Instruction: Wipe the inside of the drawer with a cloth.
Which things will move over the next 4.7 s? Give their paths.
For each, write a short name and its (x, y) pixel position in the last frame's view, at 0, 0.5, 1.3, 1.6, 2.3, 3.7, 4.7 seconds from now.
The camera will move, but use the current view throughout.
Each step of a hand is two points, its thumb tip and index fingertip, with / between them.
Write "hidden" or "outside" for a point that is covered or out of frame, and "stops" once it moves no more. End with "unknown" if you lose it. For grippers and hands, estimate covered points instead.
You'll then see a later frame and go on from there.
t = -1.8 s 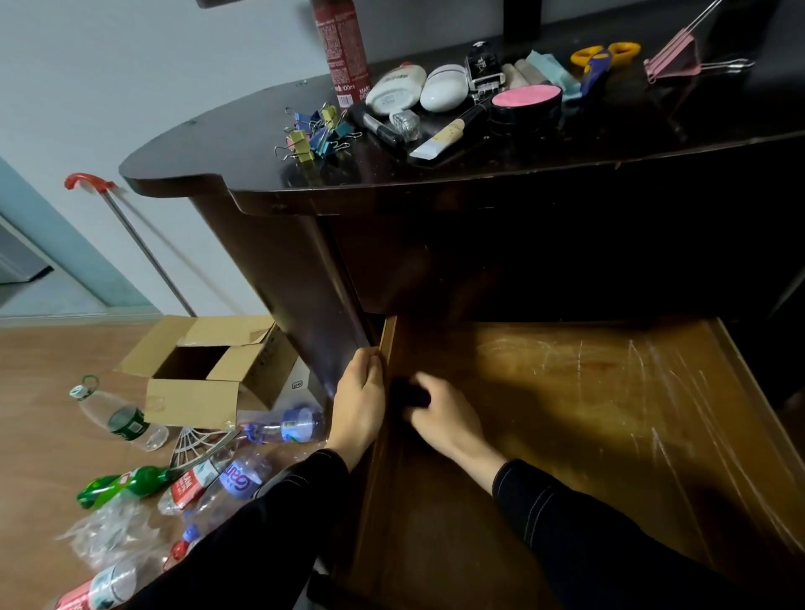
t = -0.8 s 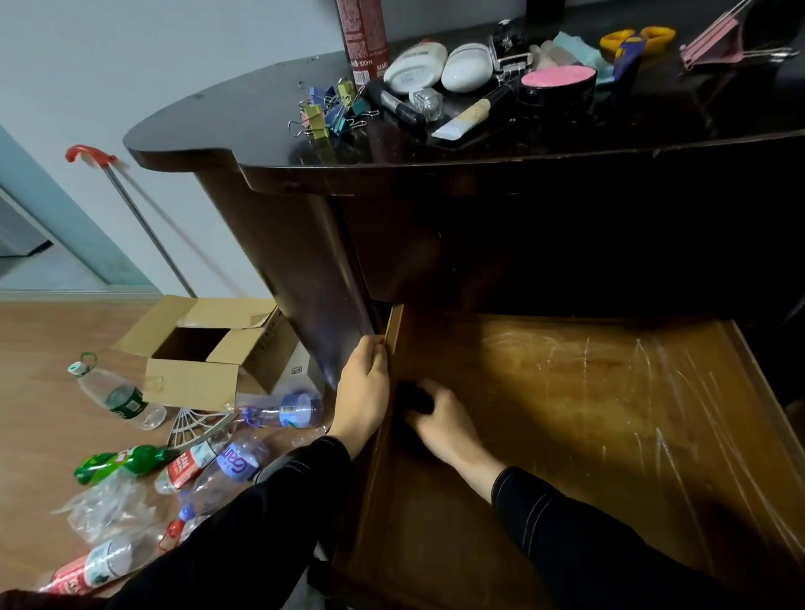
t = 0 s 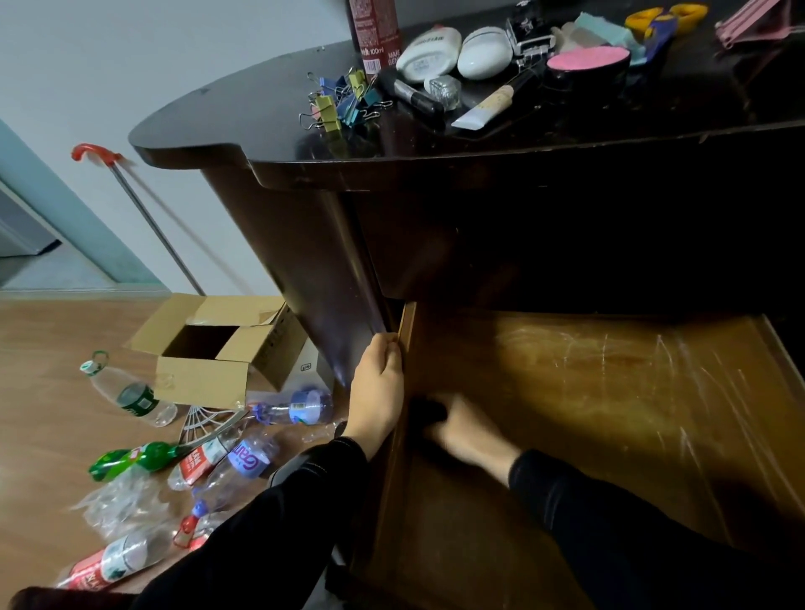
purple cloth: (429, 411) (428, 412) (422, 384) (426, 398) (424, 410) (436, 360) (417, 477)
left hand: (392, 344)/(403, 347) (391, 345)/(401, 348) (387, 361)/(401, 371) (386, 362)/(400, 373) stops
right hand: (418, 423)/(421, 393) (419, 425)/(416, 397) (408, 399)/(411, 384) (410, 414)/(409, 391) (406, 429)/(406, 404) (447, 349)/(444, 340) (419, 486)/(412, 456)

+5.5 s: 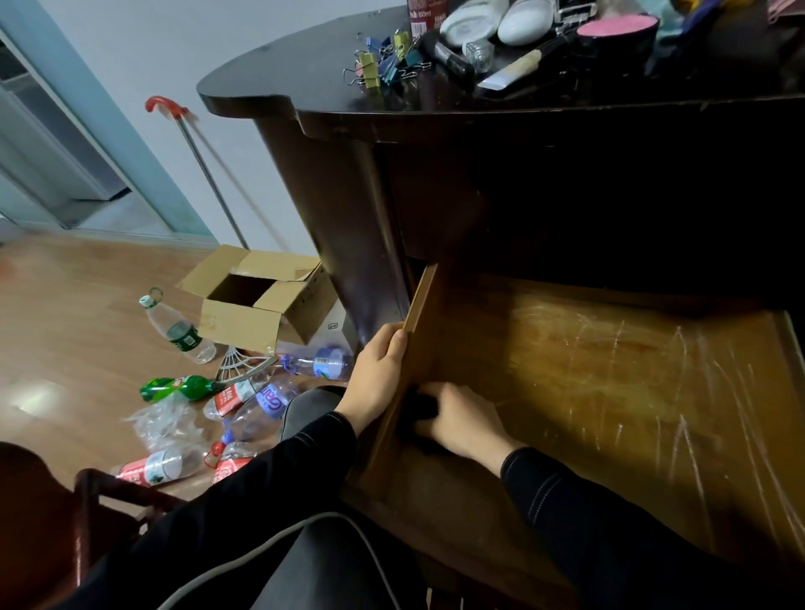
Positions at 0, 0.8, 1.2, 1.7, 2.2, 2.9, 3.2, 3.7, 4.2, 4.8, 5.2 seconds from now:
purple cloth: (423, 407) (422, 387) (425, 388) (418, 395) (412, 429) (404, 447) (400, 459) (396, 455) (406, 447) (400, 478) (426, 397)
right hand: (408, 419)/(406, 391) (397, 402)/(407, 385) (401, 397)/(410, 382) (395, 410)/(402, 398) (390, 447)/(390, 423) (383, 466)/(385, 440) (376, 486)/(377, 463) (370, 487)/(381, 467) (396, 456)/(413, 433) (402, 492)/(412, 470) (435, 409)/(425, 384)

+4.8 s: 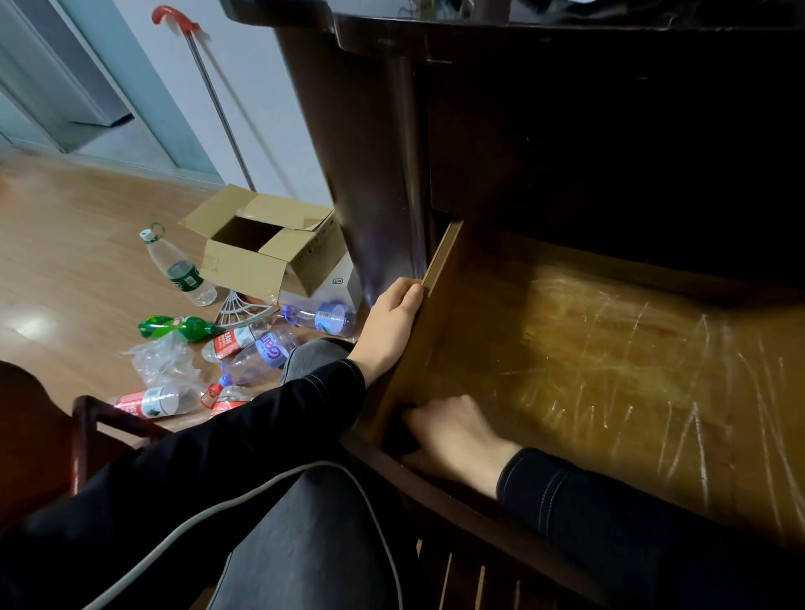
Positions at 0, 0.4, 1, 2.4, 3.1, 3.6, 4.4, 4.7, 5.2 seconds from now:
purple cloth: (401, 436) (435, 360) (424, 437) (451, 423) (503, 293) (507, 319) (507, 323) (519, 291) (526, 305)
left hand: (417, 281)/(431, 292) (420, 279)/(429, 283) (430, 262)/(434, 272) (460, 279)/(458, 257) (456, 276)/(456, 265) (454, 281)/(453, 273) stops
right hand: (402, 449)/(413, 429) (443, 373)/(435, 347) (438, 444)/(414, 417) (459, 435)/(437, 401) (515, 302)/(507, 271) (512, 327)/(501, 294) (519, 334)/(508, 299) (528, 310)/(522, 276) (529, 323)/(525, 292)

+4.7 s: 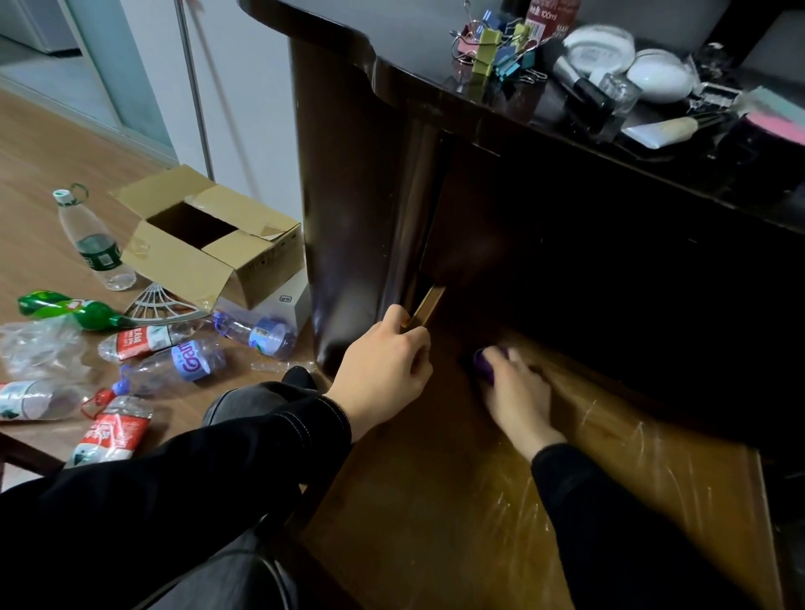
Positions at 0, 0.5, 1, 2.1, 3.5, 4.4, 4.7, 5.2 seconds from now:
purple cloth: (482, 365) (487, 381) (470, 416) (508, 394) (374, 528) (395, 580) (391, 575) (441, 536)
right hand: (487, 386)/(487, 350) (487, 400)/(488, 368) (474, 436)/(476, 398) (501, 401)/(508, 376) (381, 522)/(356, 494) (403, 565)/(366, 536) (408, 561)/(369, 540) (454, 554)/(432, 505)

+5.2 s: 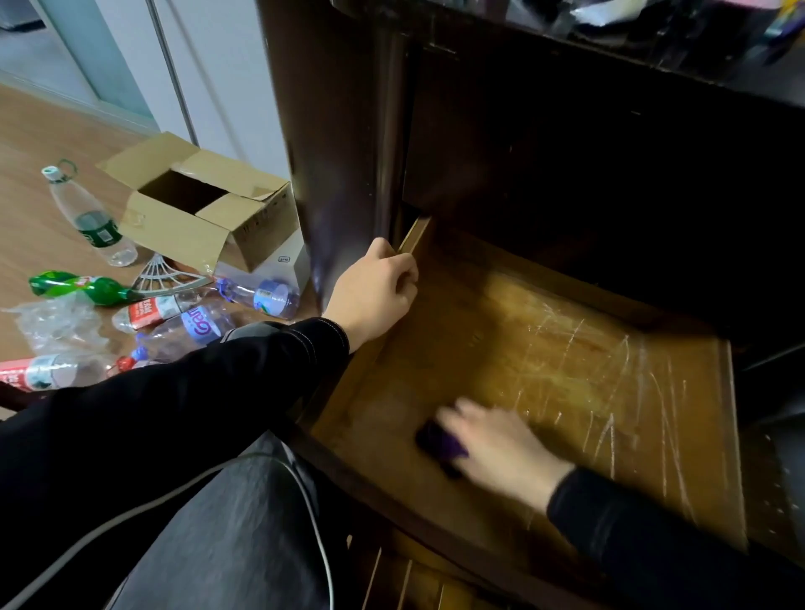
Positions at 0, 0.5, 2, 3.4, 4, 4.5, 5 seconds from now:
purple cloth: (440, 441) (490, 358) (501, 438) (533, 308) (535, 302) (515, 340) (511, 316)
left hand: (411, 278)/(416, 275) (417, 282)/(427, 253) (500, 454)/(503, 425) (529, 330)/(542, 308) (530, 321)/(547, 291) (501, 361)/(524, 331) (537, 348)/(557, 316)
right hand: (453, 455)/(431, 417) (466, 352)/(483, 347) (646, 381)/(644, 395) (650, 379)/(652, 398) stops

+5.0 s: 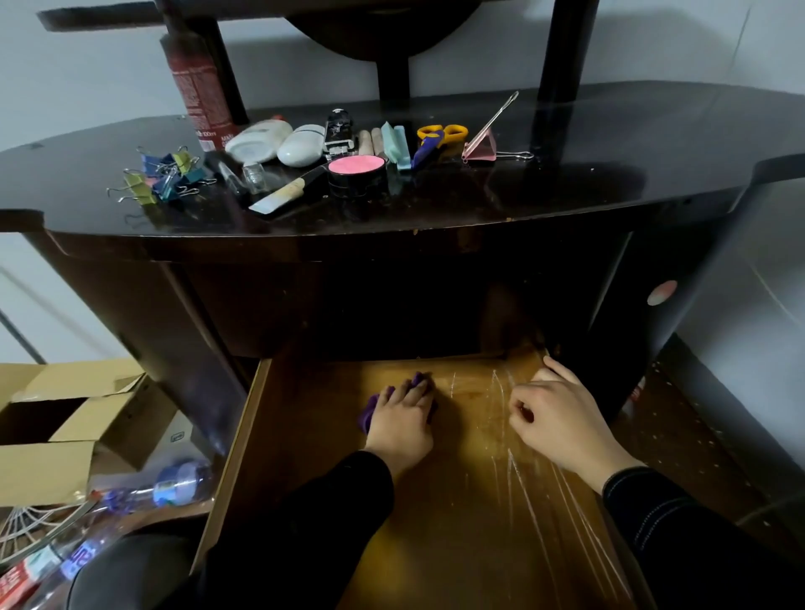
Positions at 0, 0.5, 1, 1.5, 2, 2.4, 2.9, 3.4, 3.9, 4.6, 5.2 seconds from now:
purple cloth: (390, 402) (402, 381) (426, 440) (419, 430) (424, 398) (448, 479) (461, 596) outside (463, 592) outside outside
left hand: (422, 422)/(429, 383) (419, 402)/(423, 366) (415, 469)/(442, 430) (431, 461)/(456, 422) (431, 427)/(440, 389) (436, 511)/(464, 472) outside/(473, 603) outside outside/(482, 599) outside outside

